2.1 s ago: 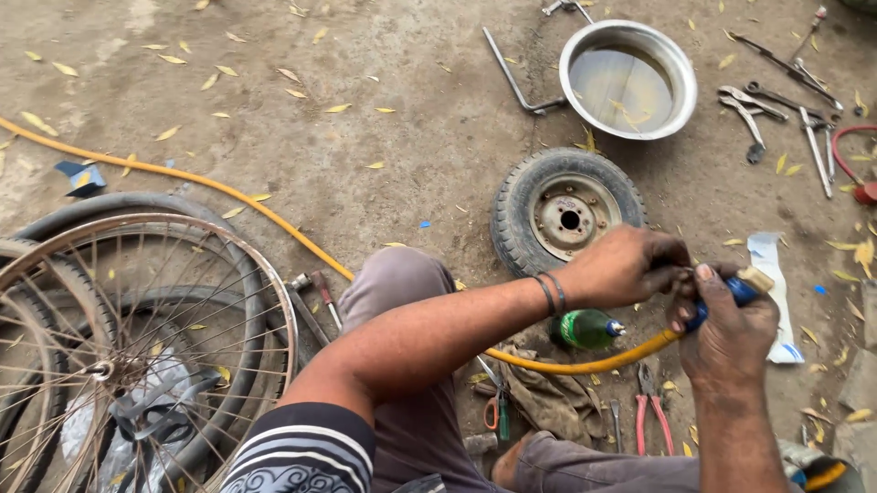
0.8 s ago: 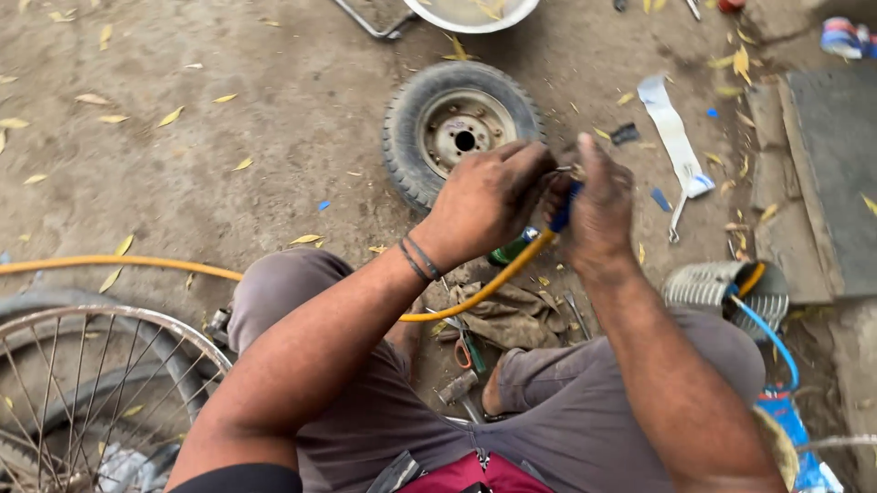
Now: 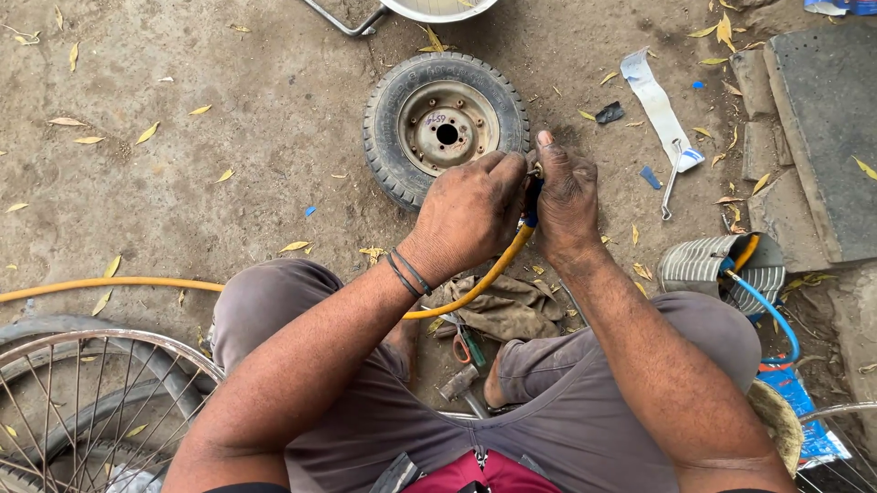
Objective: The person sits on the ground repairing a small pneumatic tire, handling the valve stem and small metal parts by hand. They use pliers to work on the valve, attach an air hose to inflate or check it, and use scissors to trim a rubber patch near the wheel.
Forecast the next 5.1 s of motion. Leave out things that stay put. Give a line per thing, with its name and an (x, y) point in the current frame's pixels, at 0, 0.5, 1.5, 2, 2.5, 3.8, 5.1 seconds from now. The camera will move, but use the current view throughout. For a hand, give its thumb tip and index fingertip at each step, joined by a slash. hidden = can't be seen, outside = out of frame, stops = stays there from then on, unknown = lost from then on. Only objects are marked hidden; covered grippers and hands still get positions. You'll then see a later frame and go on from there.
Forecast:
yellow air hose with blue and brass nozzle: (463, 300) (460, 300) (477, 278) (496, 316) stops
red-handled pliers: (582, 274) (582, 274) (582, 274) (582, 274) (582, 274) (639, 195) (576, 198)
small metal valve pin: (533, 170) hidden hidden hidden hidden (554, 133) (566, 157)
left hand: (521, 196)/(512, 180) (517, 202)/(510, 185) (506, 175)/(498, 167) unknown
right hand: (547, 138)/(542, 173) (539, 141)/(529, 174) (570, 135)/(570, 154) (606, 304)/(620, 294) (604, 264)/(617, 265) (600, 214)/(612, 198) (543, 211)/(540, 214)

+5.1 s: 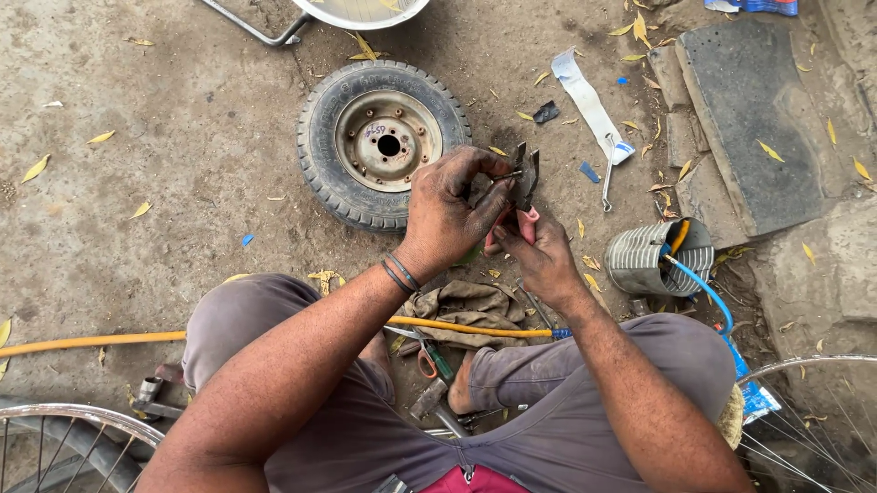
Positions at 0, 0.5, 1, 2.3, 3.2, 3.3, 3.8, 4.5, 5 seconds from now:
red-handled pliers: (525, 205) (666, 184) (519, 211) (539, 216) (587, 202) (587, 203) (577, 196) (545, 212) (554, 210)
small metal valve pin: (514, 174) (509, 165) hidden hidden (520, 201) (520, 204) (513, 186) (520, 188) (525, 192)
left hand: (505, 187)/(499, 170) (498, 179)/(497, 163) (501, 193)/(497, 169) (512, 196)/(514, 176) (513, 208)/(516, 195) (514, 212)/(515, 197) (507, 196)/(503, 176) (514, 201)/(511, 182) (516, 201)/(512, 187)
right hand: (496, 226)/(493, 228) (612, 207)/(603, 186) (485, 244)/(479, 218) (505, 230)/(509, 223) (557, 214)/(580, 197) (565, 213)/(596, 215) (542, 231)/(535, 235) (512, 241)/(519, 224) (525, 229)/(524, 215)

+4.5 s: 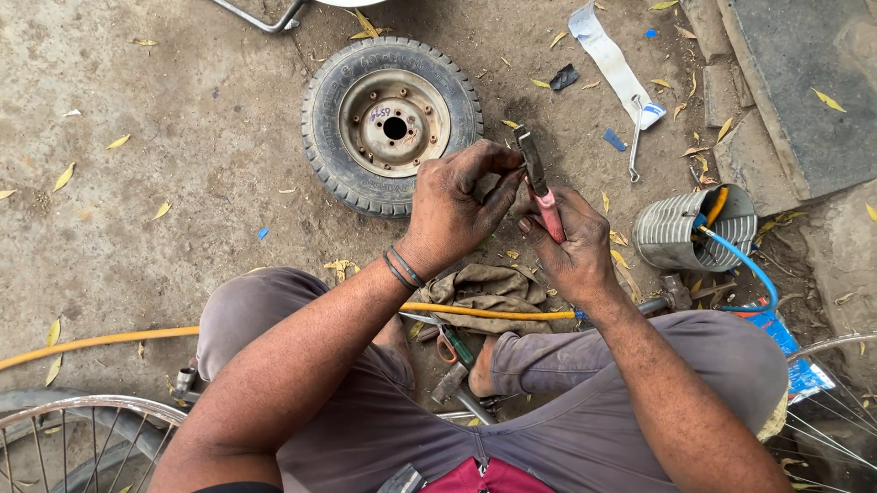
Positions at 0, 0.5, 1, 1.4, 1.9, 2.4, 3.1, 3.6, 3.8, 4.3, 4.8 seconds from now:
red-handled pliers: (543, 194) (555, 191) (564, 202) (555, 194) (552, 197) (548, 198) (543, 213) (551, 209) stops
small metal valve pin: (522, 167) (527, 171) (526, 174) (518, 187) (517, 193) (519, 193) (525, 190) (526, 194) (526, 196) (527, 200) (526, 205)
left hand: (516, 181)/(511, 161) (518, 182)/(512, 166) (511, 184)/(517, 173) (504, 194)/(512, 171) (502, 196)/(508, 180) (504, 202)/(507, 186) (516, 199)/(515, 175) (516, 205)/(513, 189) (513, 201)/(513, 185) (513, 206)/(513, 194) (513, 213)/(513, 197)
right hand: (519, 224)/(527, 205) (533, 209)/(534, 194) (537, 213)/(550, 177) (545, 207)/(553, 175) (541, 210)/(546, 190) (531, 211)/(540, 186) (513, 233)/(521, 215) (523, 218)/(538, 201) (527, 215)/(543, 206) (538, 213)/(546, 182) (538, 218)/(546, 192)

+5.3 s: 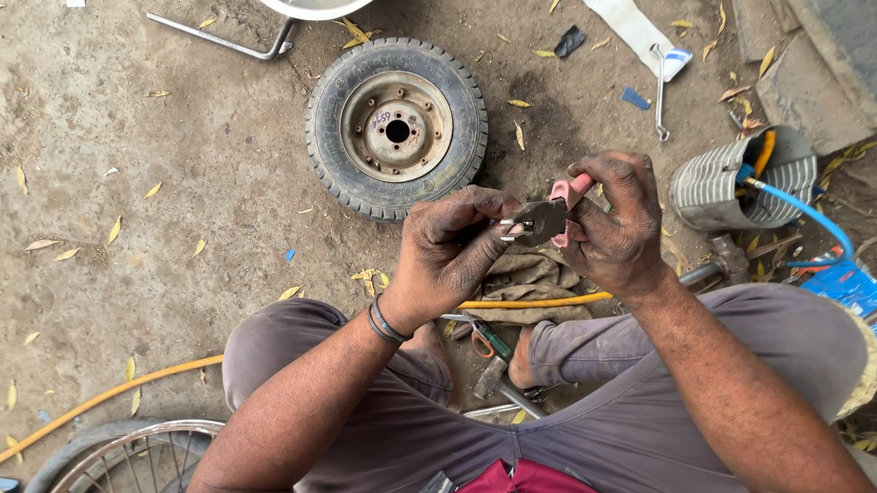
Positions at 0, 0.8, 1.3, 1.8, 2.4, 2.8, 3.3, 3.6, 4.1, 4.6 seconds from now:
red-handled pliers: (559, 214) (558, 205) (547, 210) (561, 204) (529, 184) (526, 191) (585, 144) (587, 137) (569, 138) (576, 149)
small metal valve pin: (519, 229) (518, 213) (499, 192) (480, 171) (490, 177) (489, 187) hidden hidden hidden hidden
left hand: (506, 228)/(510, 214) (504, 220)/(505, 206) (495, 219)/(494, 209) (468, 183)/(467, 169) (484, 192)/(478, 178) (483, 200)/(477, 180) (529, 153)/(529, 145) (532, 154)/(531, 139) (524, 149)/(517, 123) (538, 148)/(534, 118)
right hand: (540, 225)/(552, 189) (551, 215)/(556, 179) (544, 218)/(561, 203) (551, 233)/(542, 204) (521, 216)/(530, 166) (525, 215)/(532, 181) (567, 177)/(591, 136) (577, 173)/(590, 160) (553, 176)/(571, 166) (555, 183)/(569, 160)

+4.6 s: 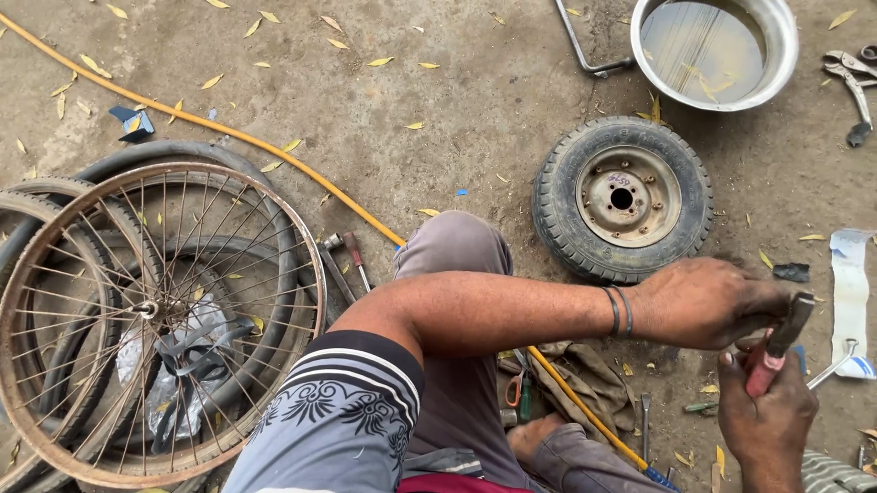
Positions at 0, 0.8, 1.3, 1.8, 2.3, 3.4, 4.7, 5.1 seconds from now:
red-handled pliers: (770, 356) (762, 353) (751, 348) (752, 354) (766, 344) (780, 355) (780, 373) (756, 370)
left hand: (771, 330)/(791, 310) (762, 327)/(770, 316) (758, 327)/(771, 313) (757, 334)/(772, 321) (762, 321)/(779, 309) (772, 326)/(771, 326) (759, 266)/(775, 252) (754, 264)/(774, 259)
right hand: (726, 360)/(752, 356) (727, 362)/(747, 352) (714, 366)/(733, 342) (717, 372)/(740, 344) (721, 357)/(739, 351) (745, 362)/(762, 346) (755, 364)/(744, 361) (740, 363)/(737, 366)

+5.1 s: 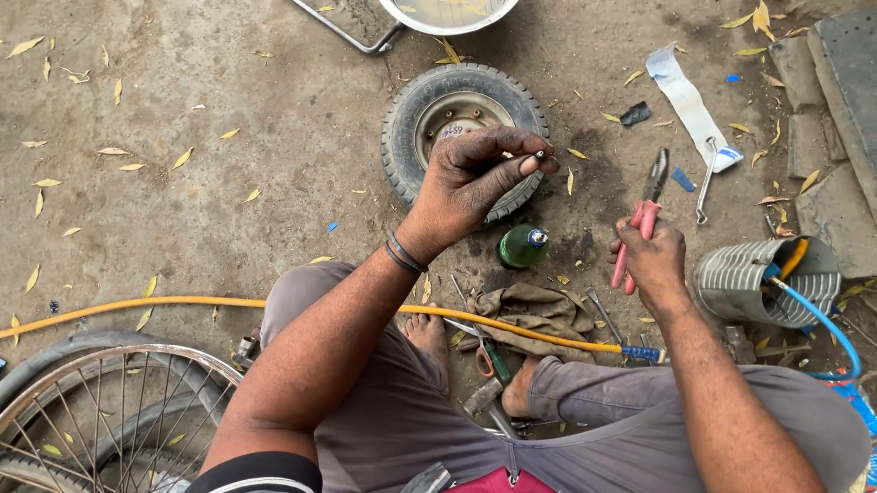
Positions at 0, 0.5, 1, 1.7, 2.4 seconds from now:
red-handled pliers: (644, 216) (635, 219) (584, 233) stops
left hand: (531, 166)/(542, 152) (543, 142)/(558, 135) (555, 137)/(575, 124) (552, 108)/(565, 91) (424, 161)/(429, 148)
right hand: (622, 224)/(623, 226) (615, 242)/(640, 229) (613, 226)/(633, 213) (633, 114)/(645, 97) (580, 136)/(594, 134)

